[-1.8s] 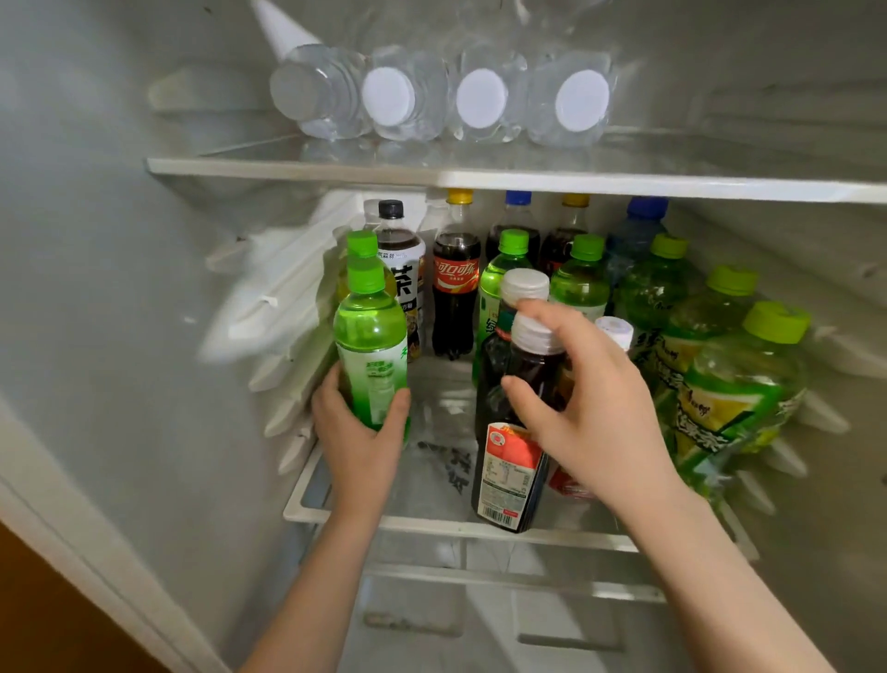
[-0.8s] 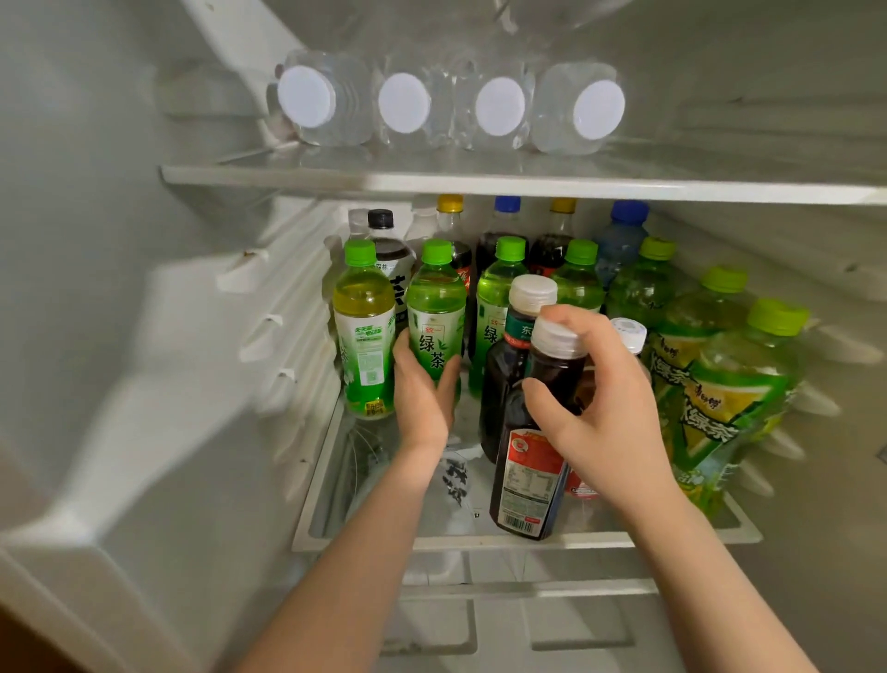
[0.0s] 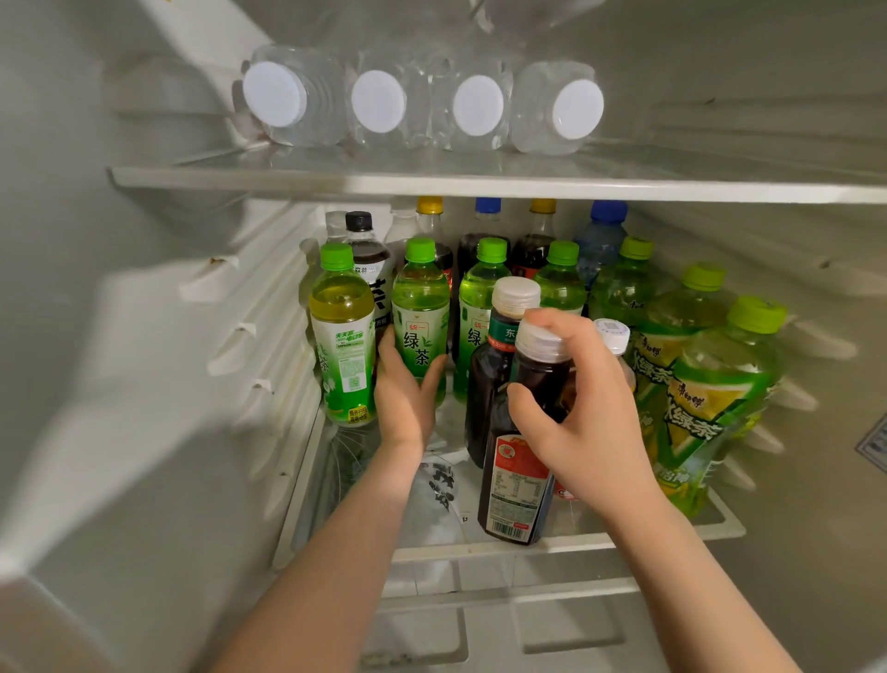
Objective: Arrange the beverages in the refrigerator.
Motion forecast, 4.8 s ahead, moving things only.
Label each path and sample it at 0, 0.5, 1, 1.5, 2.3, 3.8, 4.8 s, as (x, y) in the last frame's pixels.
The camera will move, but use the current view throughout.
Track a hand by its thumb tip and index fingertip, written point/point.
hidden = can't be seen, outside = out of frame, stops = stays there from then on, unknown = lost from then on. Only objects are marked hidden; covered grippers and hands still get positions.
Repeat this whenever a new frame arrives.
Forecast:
green tea bottle with green cap: (421, 319) (434, 328) (434, 328) (434, 328) (434, 328) (434, 328) (418, 338)
black-capped bottle with white label: (369, 271) (369, 271) (369, 271) (381, 288) (381, 286) (344, 260) (344, 260)
left hand: (440, 354)/(392, 326) (404, 257)/(405, 247) (442, 227)/(430, 232) (381, 257)/(376, 232) (373, 262)/(367, 238) (419, 228)/(409, 232) (440, 279)/(404, 222)

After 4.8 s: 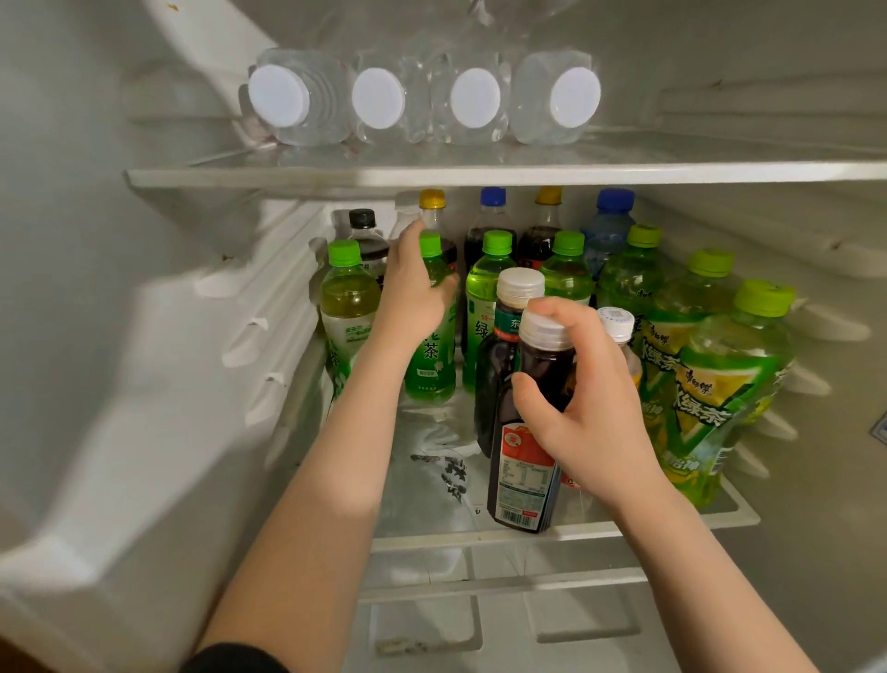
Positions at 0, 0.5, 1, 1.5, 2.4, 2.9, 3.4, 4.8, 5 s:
yellowish green tea bottle with green cap: (348, 316) (348, 316) (352, 326) (367, 326) (360, 321) (363, 322) (363, 322) (404, 310) (404, 310)
dark tea bottle with butterfly label: (531, 427) (529, 426) (528, 426) (526, 425) (527, 424) (525, 427) (526, 429) (541, 416) (544, 413)
yellow energy drink bottle with white cap: (619, 340) (619, 340) (619, 340) (619, 340) (619, 340) (619, 340) (619, 340) (598, 424) (598, 422)
left hand: (454, 271)/(419, 216) (459, 276)/(409, 232) (383, 371)/(332, 342) (383, 378)/(341, 351) (388, 364)/(336, 348) (393, 364)/(340, 349) (393, 366)/(338, 349) (537, 406)/(516, 365) (585, 442)/(531, 365)
right hand: (517, 374)/(528, 304) (519, 374)/(529, 305) (519, 374)/(528, 306) (520, 373)/(530, 306) (518, 373)/(530, 305) (518, 374)/(530, 304) (516, 376)/(527, 307) (588, 325)/(561, 317) (590, 323)/(582, 301)

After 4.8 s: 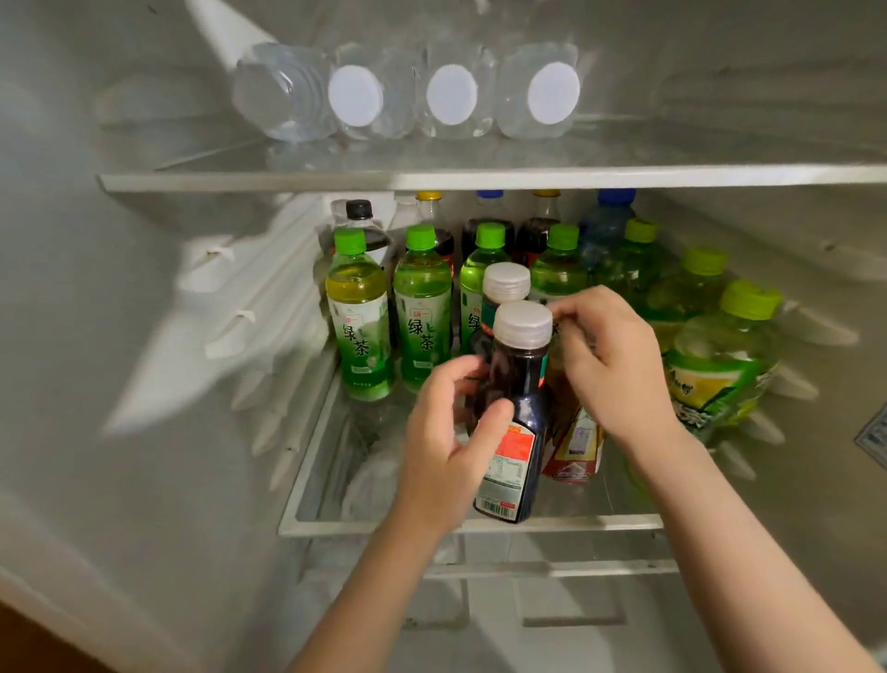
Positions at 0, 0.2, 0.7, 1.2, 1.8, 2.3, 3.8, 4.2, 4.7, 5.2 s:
dark tea bottle with butterfly label: (513, 413) (517, 410) (395, 384) (402, 378) (426, 369) (421, 362) stops
dark tea bottle with pagoda label: (496, 305) (496, 305) (496, 305) (496, 305) (496, 305) (496, 305) (496, 354) stops
yellow energy drink bottle with white cap: (572, 423) (574, 420) (580, 418) (584, 422) (583, 420) (590, 419) (602, 434) (601, 436) (597, 429) (531, 427)
left hand: (508, 404)/(492, 362) (556, 441)/(507, 363) (438, 389)/(363, 350) (427, 377)/(377, 348) (452, 383)/(385, 323) (445, 397)/(388, 345) (509, 401)/(463, 355) (522, 398)/(460, 353) (591, 460)/(559, 396) (566, 481)/(492, 393)
right hand: (569, 323)/(542, 315) (572, 321)/(565, 298) (576, 345)/(585, 318) (573, 347)/(585, 323) (573, 345)/(584, 320) (575, 346)/(586, 322) (590, 357)/(603, 329) (591, 357)/(604, 328) (600, 334)/(584, 334) (622, 329)/(607, 305)

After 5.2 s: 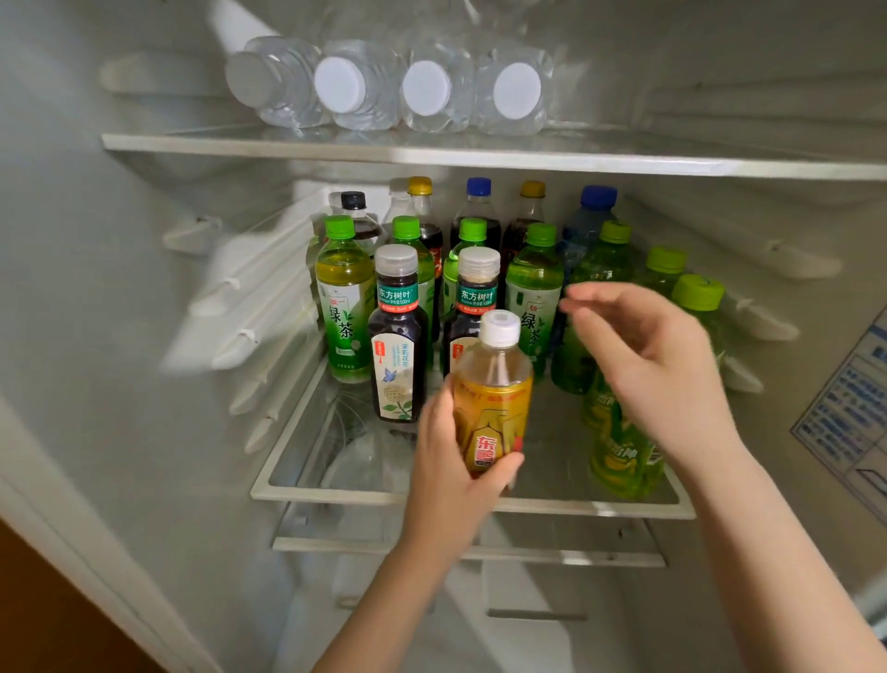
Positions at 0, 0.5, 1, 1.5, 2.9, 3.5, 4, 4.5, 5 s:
dark tea bottle with pagoda label: (471, 312) (471, 312) (471, 312) (471, 312) (469, 336) (470, 345) (468, 336) stops
yellow energy drink bottle with white cap: (491, 402) (328, 379) (329, 345) (327, 341) stops
iced green tea bottle with lime cap: (640, 423) (640, 423) (640, 423) (640, 423) (640, 423) (640, 423) (640, 423) (616, 380) (540, 340)
left hand: (523, 458)/(460, 373) (364, 420)/(297, 357) (357, 377)/(294, 330) (356, 372)/(294, 326) (402, 250)/(406, 221) (404, 263)/(410, 243) (415, 320)/(417, 302) (460, 392)/(465, 391) (441, 374)/(442, 364)
right hand: (574, 310)/(562, 288) (522, 392)/(532, 363) (457, 443)/(488, 397) (463, 438)/(491, 400) (439, 400)/(487, 361) (438, 405)/(487, 365) (608, 410)/(673, 392) (636, 292)/(677, 262) (561, 260)/(576, 230)

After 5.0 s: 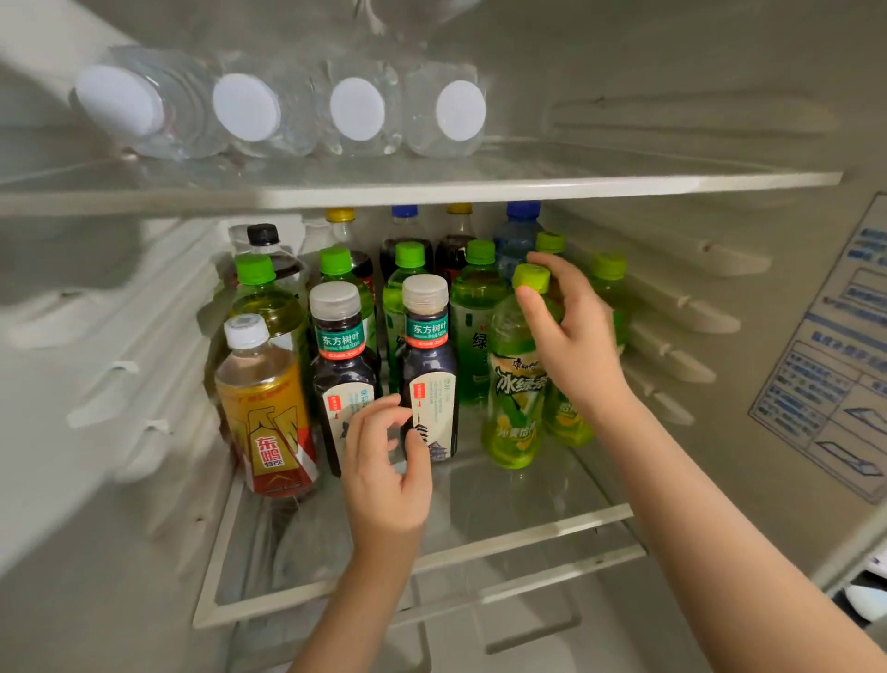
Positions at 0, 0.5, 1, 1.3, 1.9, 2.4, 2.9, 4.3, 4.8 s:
iced green tea bottle with lime cap: (517, 372) (515, 366) (509, 364) (509, 365) (505, 361) (505, 361) (505, 361) (505, 361) (503, 353)
iced green tea bottle with lime cap: (599, 340) (599, 340) (599, 340) (599, 340) (599, 340) (598, 365) (591, 360) (590, 342) (586, 340)
left hand: (413, 426)/(410, 413) (416, 423)/(413, 410) (411, 431)/(407, 414) (414, 434)/(409, 416) (411, 435)/(407, 418) (404, 435)/(404, 418) (402, 435)/(402, 419) (508, 454)/(495, 429) (513, 425)/(457, 384)
right hand: (521, 285)/(529, 252) (511, 287)/(517, 259) (507, 287)/(510, 258) (508, 288)/(511, 260) (507, 284)/(528, 235) (589, 293)/(610, 260) (573, 286)/(591, 257) (547, 398)/(575, 365) (540, 408)/(574, 361)

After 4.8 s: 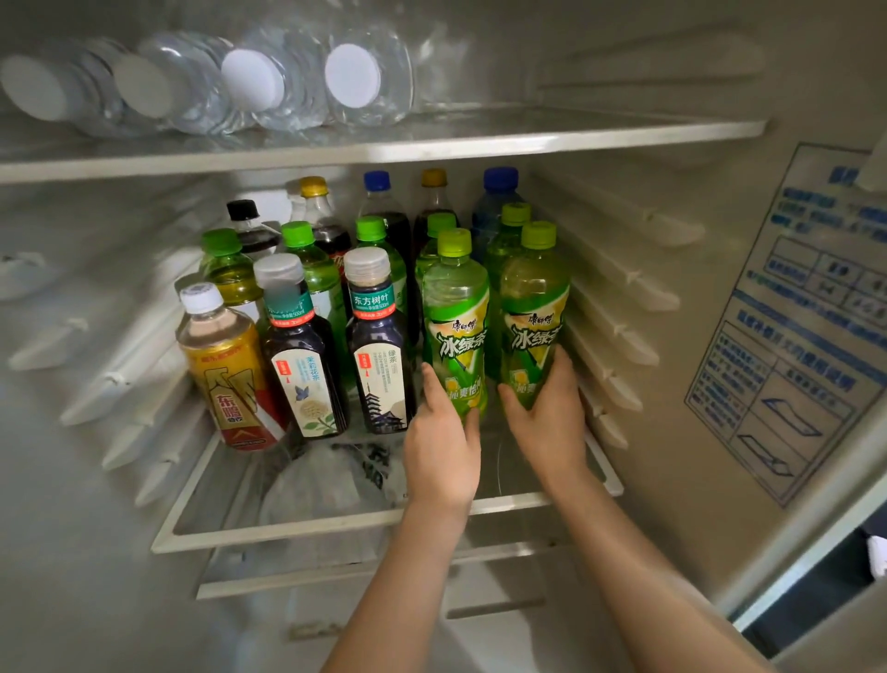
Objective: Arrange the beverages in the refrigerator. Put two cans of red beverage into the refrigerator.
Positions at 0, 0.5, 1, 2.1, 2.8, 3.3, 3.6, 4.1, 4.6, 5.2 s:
iced green tea bottle with lime cap: (532, 316) (532, 316) (532, 318) (525, 345) hidden hidden hidden hidden hidden hidden
left hand: (471, 401)/(417, 357) (464, 401)/(416, 359) (463, 403)/(421, 365) outside outside unknown
right hand: (502, 386)/(544, 340) (502, 384)/(543, 339) (503, 388)/(543, 341) outside unknown

